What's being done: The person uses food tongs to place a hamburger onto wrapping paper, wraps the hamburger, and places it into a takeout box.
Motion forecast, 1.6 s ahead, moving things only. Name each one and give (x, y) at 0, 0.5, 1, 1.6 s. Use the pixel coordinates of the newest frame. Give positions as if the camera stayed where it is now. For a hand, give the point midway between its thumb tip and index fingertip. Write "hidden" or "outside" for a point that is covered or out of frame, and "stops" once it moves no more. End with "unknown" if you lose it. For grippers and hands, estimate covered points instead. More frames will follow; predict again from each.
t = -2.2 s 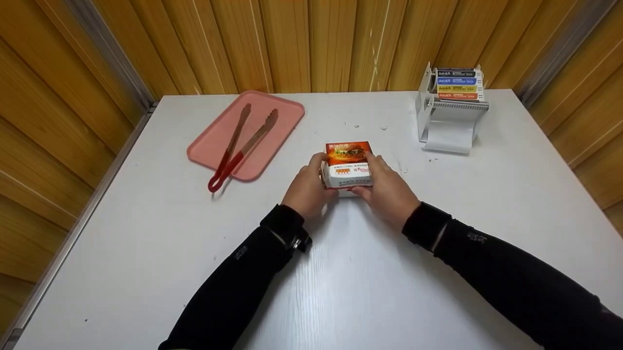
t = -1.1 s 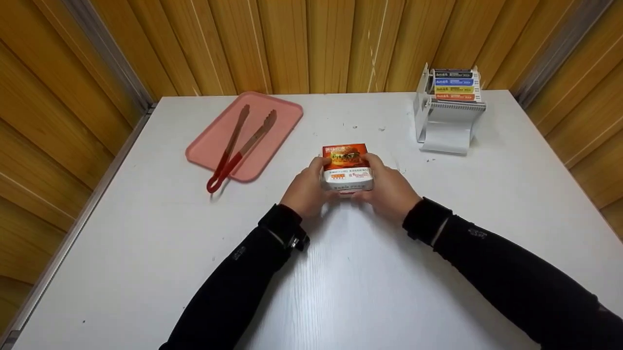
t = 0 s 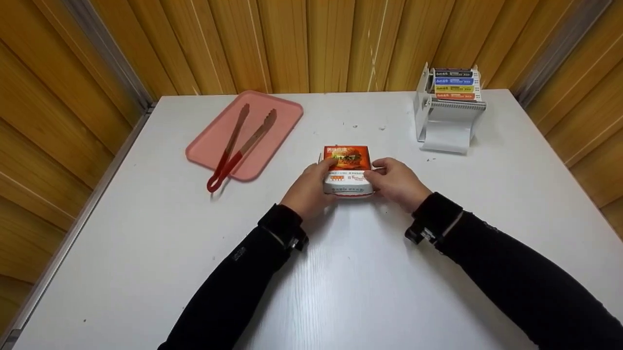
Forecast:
left hand: (342, 182) (342, 181) (336, 171) (336, 171)

